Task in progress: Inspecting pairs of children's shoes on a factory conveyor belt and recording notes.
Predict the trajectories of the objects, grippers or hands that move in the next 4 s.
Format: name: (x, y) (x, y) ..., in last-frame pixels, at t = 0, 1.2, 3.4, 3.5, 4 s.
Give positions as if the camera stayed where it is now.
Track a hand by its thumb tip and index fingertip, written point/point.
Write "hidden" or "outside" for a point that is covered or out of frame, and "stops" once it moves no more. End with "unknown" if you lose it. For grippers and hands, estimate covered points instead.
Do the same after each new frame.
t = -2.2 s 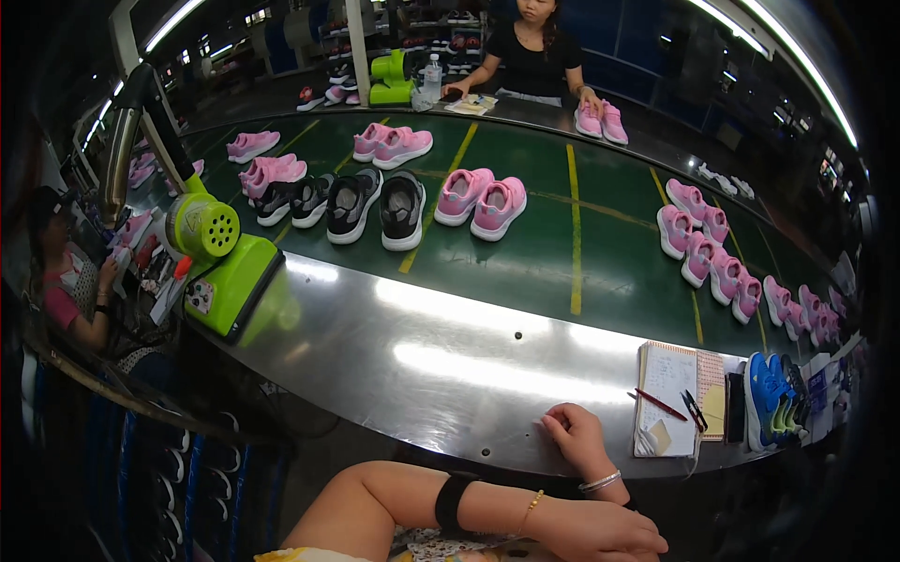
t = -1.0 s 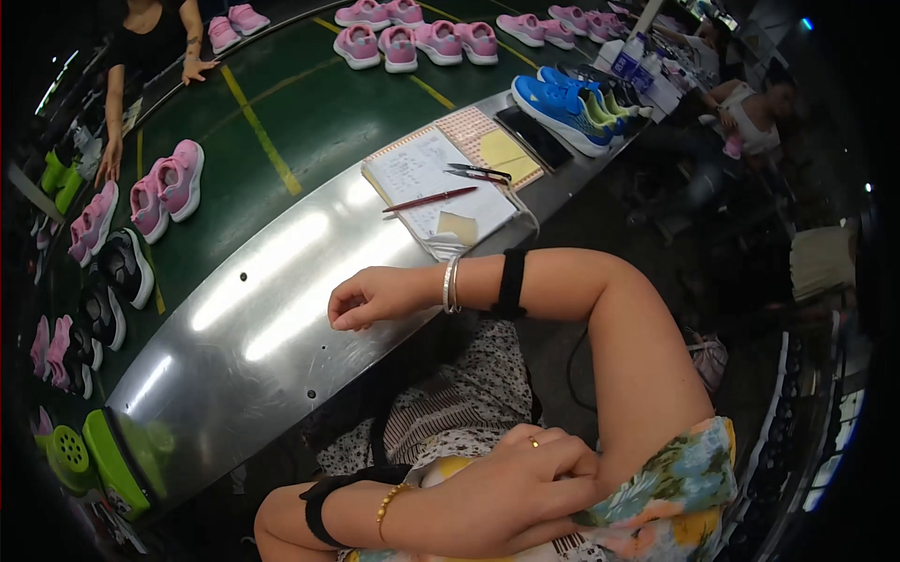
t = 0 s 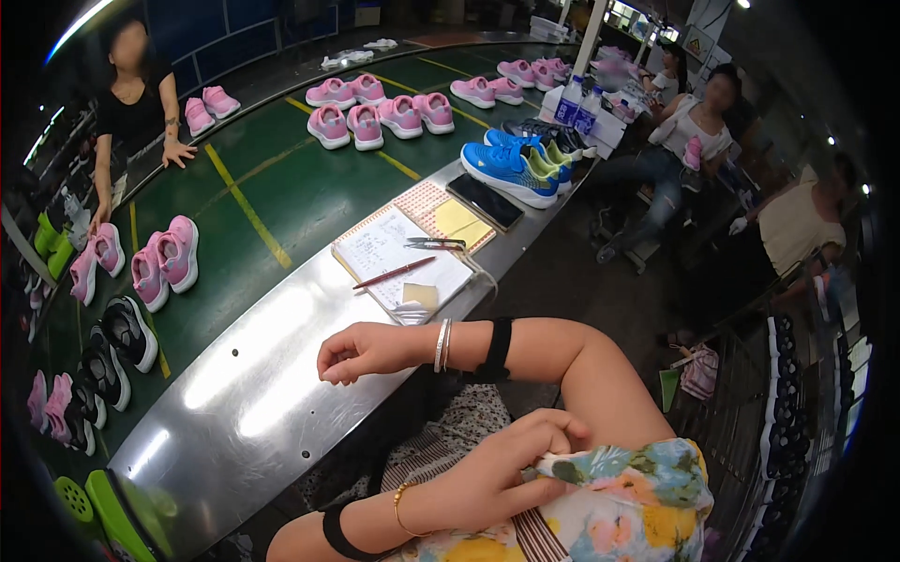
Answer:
left hand: (566, 492)/(561, 472) (551, 501)/(550, 482) (622, 386)/(626, 403) (601, 406)/(601, 423) (572, 457)/(576, 461)
right hand: (325, 379)/(329, 381) (377, 418)/(376, 412) (366, 425)/(367, 420) (366, 424)/(367, 420) (369, 434)/(369, 427)

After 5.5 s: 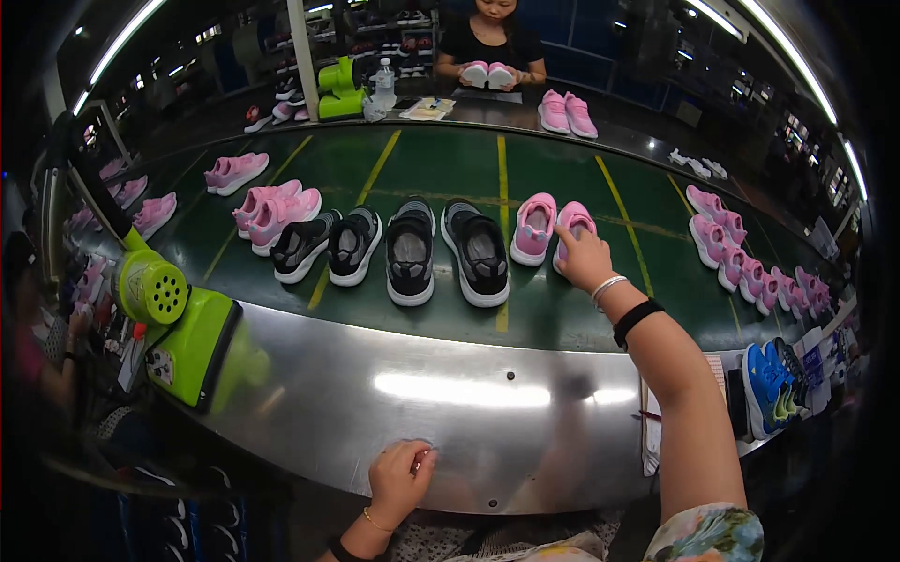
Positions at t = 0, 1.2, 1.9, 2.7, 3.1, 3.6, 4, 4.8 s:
pink children's sneaker (left shoe): (533, 229) (486, 417) (457, 402) (460, 394) (454, 391) (441, 395) (425, 396) (410, 420)
pink children's sneaker (right shoe): (574, 235) (545, 433) (559, 431) (541, 425) (531, 423) (518, 428) (502, 432) (479, 438)
left hand: (432, 454)/(426, 451) (469, 474)/(456, 444) (433, 461)/(443, 427) (441, 479)/(427, 424) (437, 481)/(419, 424) (419, 483)/(406, 434) (399, 476)/(381, 436) (356, 436)/(376, 420)
right hand: (559, 263)/(557, 227) (585, 449)/(592, 420) (571, 460)/(561, 431) (533, 482)/(562, 433) (520, 486)/(549, 438) (508, 489)/(538, 449) (502, 489)/(520, 458) (529, 441)/(523, 414)

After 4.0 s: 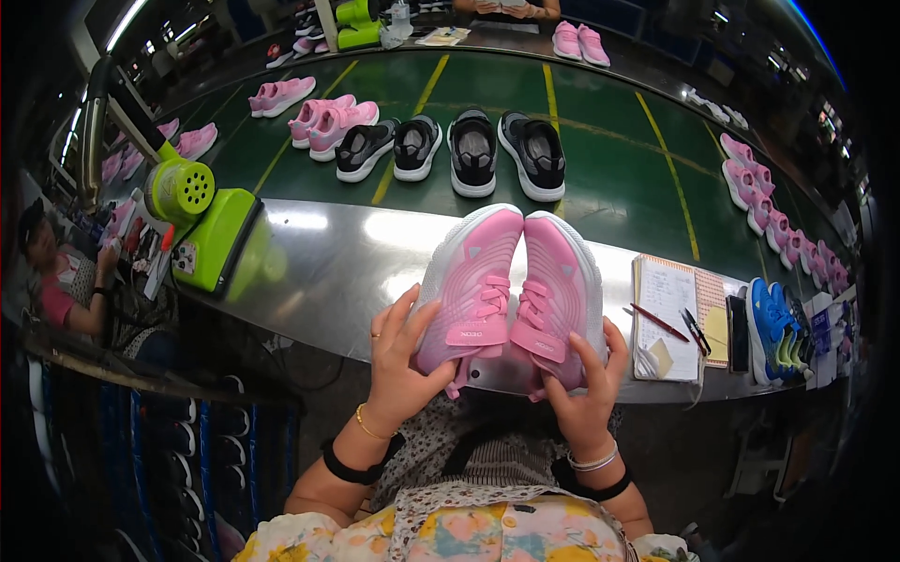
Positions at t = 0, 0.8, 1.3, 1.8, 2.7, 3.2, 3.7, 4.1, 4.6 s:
pink children's sneaker (left shoe): (468, 292) (447, 322) (446, 295) (450, 293) (383, 245) (136, 287) (130, 269) (152, 256) (416, 301)
pink children's sneaker (right shoe): (558, 299) (531, 319) (534, 304) (511, 300) (522, 289) (521, 292) (523, 293) (520, 293) (483, 283)
left hand: (449, 356)/(438, 301) (406, 314)/(423, 303) (405, 291)/(435, 287) (404, 292)/(436, 289) (335, 297)/(315, 270) (131, 286)/(125, 293) (123, 264)/(117, 273) (148, 277)/(136, 272) (392, 321)/(394, 309)
right hand: (551, 376)/(574, 333) (577, 325)/(568, 304) (567, 305)/(546, 290) (547, 301)/(519, 290) (556, 323)/(567, 306) (556, 325)/(564, 312) (560, 328)/(568, 314) (556, 330)/(564, 316) (487, 351)/(488, 316)

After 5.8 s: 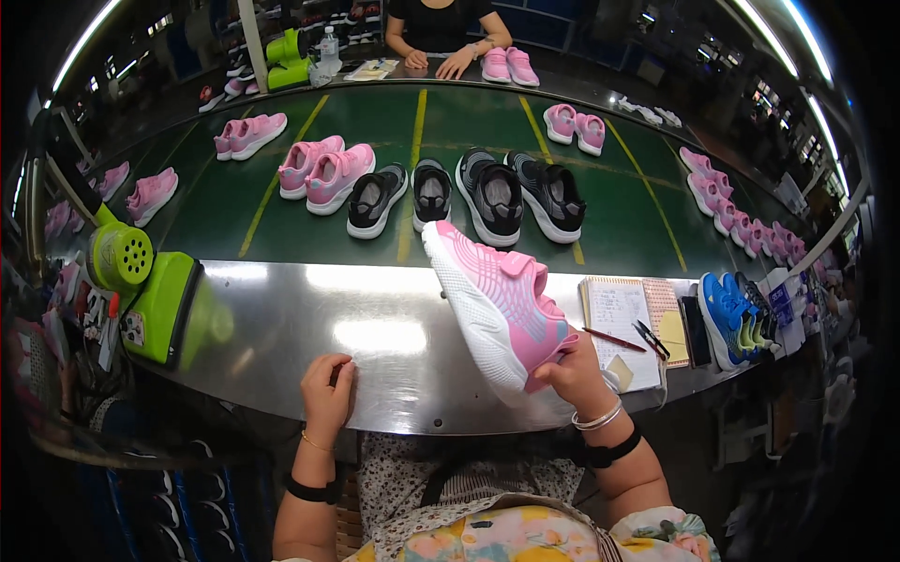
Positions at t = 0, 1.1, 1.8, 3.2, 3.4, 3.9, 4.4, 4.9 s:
pink children's sneaker (left shoe): (485, 305) (629, 182) stops
pink children's sneaker (right shoe): (527, 309) (653, 204) stops
larger black sneaker (left shoe): (488, 197) (508, 189) (517, 192) (376, 196) (398, 242) (400, 337) (375, 339) (383, 339)
larger black sneaker (right shoe): (547, 197) (544, 206) (547, 201) (402, 201) (430, 252) (444, 339) (473, 326) (470, 330)
left hand: (348, 364)/(347, 360) (368, 351)/(364, 353) (314, 345)/(312, 328) (287, 354)/(282, 359) (288, 354)/(281, 359) (374, 373)/(360, 338) (350, 386)/(355, 359) (354, 388)/(364, 364)
right hand: (532, 373)/(526, 330) (563, 225)/(544, 189) (529, 227)/(540, 198) (360, 217)/(383, 205) (390, 262)/(420, 250) (500, 350)/(503, 317) (499, 355)/(489, 331) (487, 362)/(471, 345)

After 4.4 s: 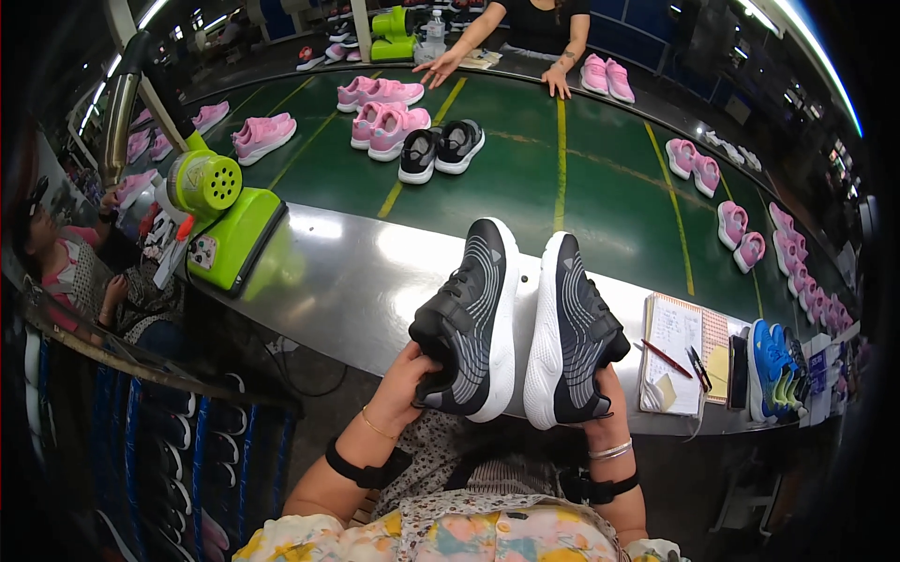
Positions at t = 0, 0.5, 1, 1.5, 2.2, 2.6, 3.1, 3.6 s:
larger black sneaker (left shoe): (468, 323) (471, 325) (470, 305) (468, 304) (453, 332) (453, 330) (477, 307) (474, 308)
larger black sneaker (right shoe): (574, 332) (566, 335) (570, 319) (572, 314) (553, 340) (553, 338) (557, 323) (546, 316)
left hand: (438, 365)/(448, 338) (439, 368)/(455, 346) (455, 390)/(439, 320) (438, 389)/(442, 333) (429, 323)/(420, 297) (430, 317)/(438, 296) (439, 304)/(474, 292) (436, 312)/(442, 289)
right hand: (590, 367)/(585, 340) (575, 371)/(563, 351) (552, 403)/(589, 347) (555, 402)/(586, 357) (590, 359)/(603, 329) (588, 349)/(586, 317) (583, 331)/(555, 315) (579, 324)/(570, 311)

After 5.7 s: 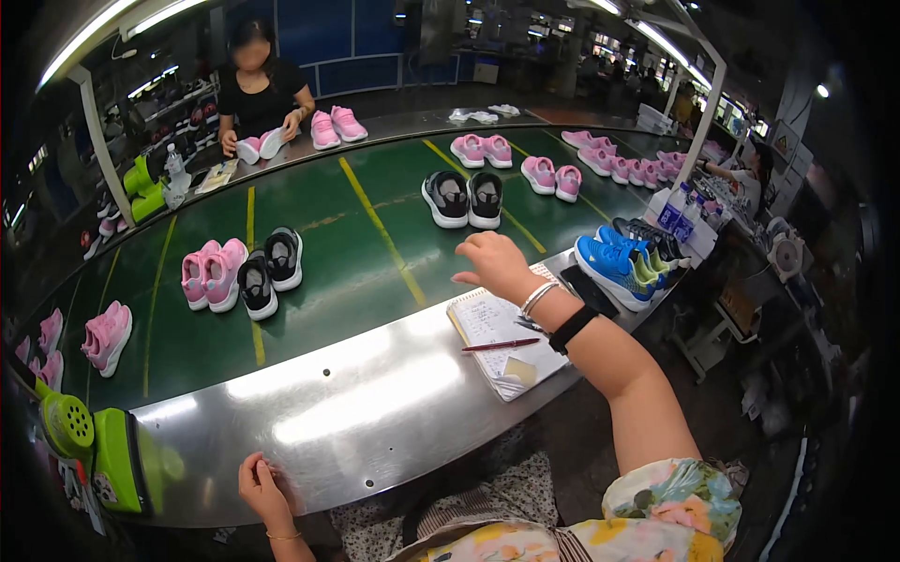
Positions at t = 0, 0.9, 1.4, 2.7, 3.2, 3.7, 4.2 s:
small black sneaker (left shoe): (257, 285) (257, 285) (273, 313) (285, 449) (279, 453) (256, 451) (242, 453)
small black sneaker (right shoe): (284, 259) (284, 259) (308, 277) (373, 412) (361, 420) (343, 421) (325, 431)
left hand: (258, 462)/(262, 456) (276, 461)/(275, 460) (273, 459)/(274, 457) (296, 477)/(296, 455) (285, 477)/(290, 449) (270, 482)/(267, 449) (243, 483)/(233, 448)
right hand: (457, 277)/(463, 254) (287, 317)/(269, 285) (291, 334)/(308, 308) (403, 430)/(387, 412) (395, 426)/(371, 421) (378, 438)/(358, 419) (365, 456)/(353, 415)

